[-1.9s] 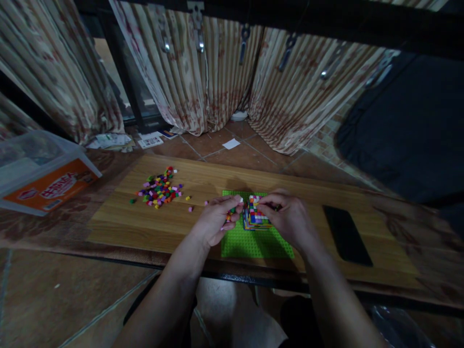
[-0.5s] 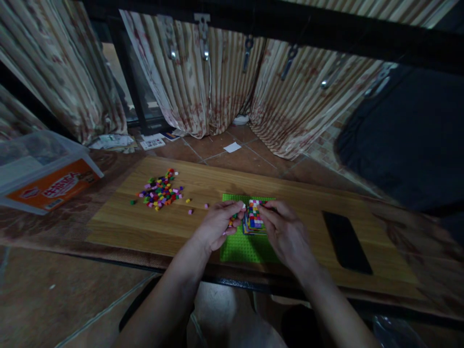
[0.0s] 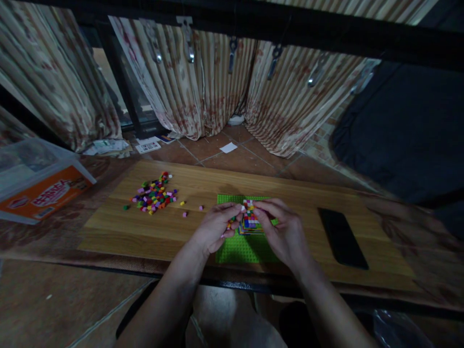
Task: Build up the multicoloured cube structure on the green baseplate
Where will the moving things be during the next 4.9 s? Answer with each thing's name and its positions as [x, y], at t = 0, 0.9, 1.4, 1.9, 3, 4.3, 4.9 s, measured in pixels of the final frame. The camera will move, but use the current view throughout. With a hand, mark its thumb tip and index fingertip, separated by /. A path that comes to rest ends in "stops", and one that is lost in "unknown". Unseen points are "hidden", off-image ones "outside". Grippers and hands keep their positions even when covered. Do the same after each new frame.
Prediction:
small white brick: [243, 208] [248, 204] [250, 202] [248, 201] hidden hidden hidden
small white brick: hidden hidden hidden hidden [226, 213] [245, 207] [245, 201]
left hand: [247, 206]/[243, 213] [240, 204]/[240, 208] [239, 204]/[240, 208] [238, 205]/[239, 208] [227, 189]/[234, 207] [245, 207]/[243, 214] [247, 206]/[242, 213]
right hand: [256, 210]/[249, 207] [252, 208]/[245, 207] [257, 207]/[250, 201] [249, 202]/[247, 198] [231, 217]/[224, 209] [250, 207]/[244, 206] [248, 203]/[244, 200]

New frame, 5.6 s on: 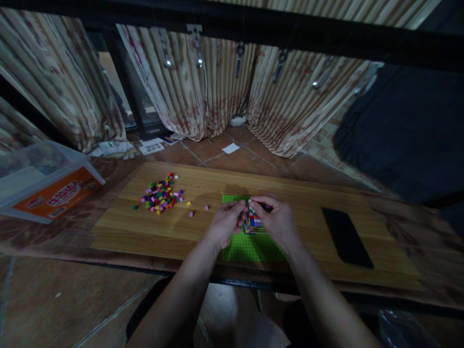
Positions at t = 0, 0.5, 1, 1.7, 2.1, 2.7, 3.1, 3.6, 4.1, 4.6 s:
handful of small multicoloured bricks: [240, 218] [237, 215] [238, 221] [232, 215] [232, 216] [231, 216] [232, 216] [222, 210] stops
small dark green brick: hidden hidden [244, 212] [278, 207] [269, 208] [270, 208] [272, 207] hidden hidden hidden
small purple brick: hidden hidden hidden hidden hidden hidden hidden hidden [230, 218] [277, 213]
left hand: [250, 200]/[248, 211] [244, 195]/[251, 206] [248, 201]/[249, 213] [241, 205]/[247, 209] [241, 204]/[247, 208] [241, 203]/[246, 208] [238, 200]/[246, 207] [221, 194]/[228, 192] [219, 193]/[227, 191] [217, 193]/[225, 190]
right hand: [252, 203]/[248, 201] [267, 195]/[260, 192] [250, 213]/[241, 214] [281, 207]/[281, 207] [270, 210]/[269, 211] [270, 210]/[274, 205] [273, 208]/[277, 204] [234, 226]/[230, 227] [236, 218]/[231, 221] [279, 214]/[278, 213]

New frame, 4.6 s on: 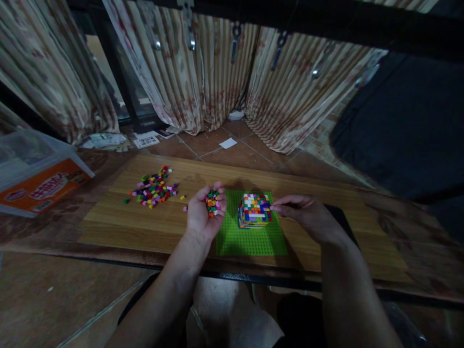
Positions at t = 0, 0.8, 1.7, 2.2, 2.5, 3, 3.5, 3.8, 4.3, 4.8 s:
handful of small multicoloured bricks: [212, 203] [213, 203] [214, 204] [219, 206] [221, 204] [224, 204] [219, 203] [216, 202] stops
small pink brick: hidden hidden hidden hidden hidden [226, 218] [241, 209] [276, 196] [264, 203] [264, 204]
left hand: [211, 188]/[219, 184] [212, 188]/[220, 185] [215, 189]/[222, 187] [221, 191]/[227, 189] [218, 188]/[226, 186] [219, 187]/[229, 185] [214, 186]/[223, 185] [210, 186]/[217, 184] stops
right hand: [273, 209]/[273, 207] [268, 210]/[271, 209] [267, 209]/[268, 203] [265, 208]/[266, 204] [288, 189]/[289, 191] [229, 221]/[225, 220] [239, 214]/[239, 212] [272, 200]/[273, 192] [264, 208]/[262, 206] [264, 209]/[262, 204]

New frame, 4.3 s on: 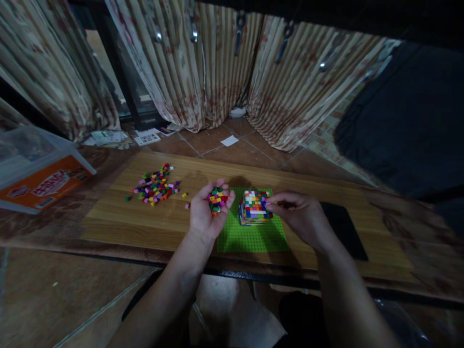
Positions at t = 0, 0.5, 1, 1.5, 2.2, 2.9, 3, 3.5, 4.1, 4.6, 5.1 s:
handful of small multicoloured bricks: [218, 199] [217, 200] [218, 200] [219, 201] [227, 201] [229, 207] [229, 206] [234, 209] [238, 213] [236, 212] [230, 211]
small yellow brick: hidden hidden hidden hidden hidden [236, 203] [242, 200] [250, 196] [252, 200] [256, 194] [273, 191]
small orange brick: hidden hidden hidden hidden hidden [233, 201] [237, 199] [245, 195] [247, 200] [246, 198] [238, 198]
left hand: [213, 184]/[221, 182] [214, 184]/[220, 183] [215, 185]/[221, 183] [216, 186]/[222, 184] [222, 183]/[234, 181] [226, 188]/[237, 186] [224, 189]/[235, 186] [242, 187]/[243, 202] [252, 197]/[246, 205] [248, 195]/[244, 204] [241, 193]/[239, 202]
right hand: [267, 206]/[265, 204] [267, 207]/[265, 203] [265, 201]/[268, 198] [264, 201]/[268, 199] [247, 207]/[242, 205] [238, 206]/[232, 204] [243, 204]/[238, 201] [251, 199]/[245, 199] [253, 204]/[249, 202] [257, 199]/[251, 198] [273, 193]/[271, 186]

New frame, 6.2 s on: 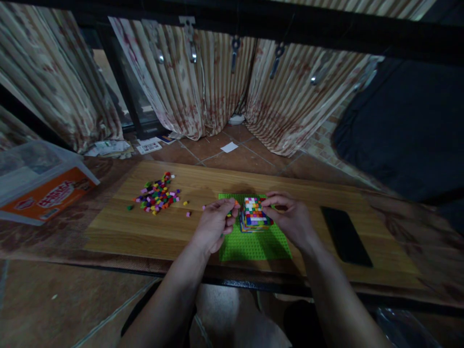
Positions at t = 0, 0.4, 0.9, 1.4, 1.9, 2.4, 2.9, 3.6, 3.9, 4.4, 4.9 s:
handful of small multicoloured bricks: [229, 216] [230, 216] [235, 219] [239, 222] [239, 222] [238, 221] [233, 219] [232, 218] [233, 215] [233, 217] [236, 224]
small orange brick: [236, 204] [239, 206] [245, 207] [249, 206] [250, 208] [248, 207] [264, 208] [263, 209] [263, 208] [264, 209] hidden
left hand: [240, 200]/[238, 209] [243, 202]/[240, 210] [249, 204]/[245, 212] [253, 207]/[249, 215] [253, 207]/[248, 215] [254, 208]/[250, 216] [246, 205]/[247, 211] [244, 205]/[245, 209] [242, 200]/[246, 210] [241, 194]/[248, 209] [243, 195]/[245, 215]
right hand: [262, 207]/[261, 206] [261, 207]/[263, 202] [277, 196]/[278, 192] [251, 211]/[246, 209] [248, 213]/[244, 208] [252, 210]/[247, 205] [267, 206]/[263, 207] [262, 210]/[266, 207] [260, 212]/[269, 208] [282, 195]/[286, 198] [242, 221]/[233, 217]

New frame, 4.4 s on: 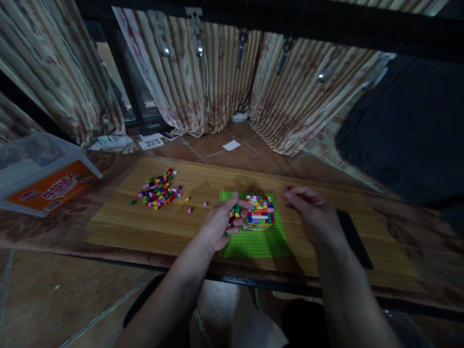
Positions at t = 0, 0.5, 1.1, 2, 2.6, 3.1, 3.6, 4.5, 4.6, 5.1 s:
small green brick: hidden [240, 214] [255, 201] [258, 200] [265, 199] [261, 199] [261, 200] hidden hidden hidden
left hand: [243, 191]/[250, 206] [245, 192]/[246, 212] [248, 202]/[251, 210] [241, 201]/[245, 207] [241, 201]/[245, 206] [242, 201]/[246, 208] [239, 192]/[247, 206] [247, 198]/[245, 213] [247, 199]/[245, 213] [252, 204]/[248, 211]
right hand: [284, 194]/[289, 196] [243, 218]/[235, 214] [255, 206]/[252, 201] [265, 207]/[255, 200] [270, 202]/[264, 196] [263, 201]/[263, 196] [263, 200]/[262, 196] [244, 214]/[240, 215] [246, 213]/[241, 215] [253, 207]/[252, 206]

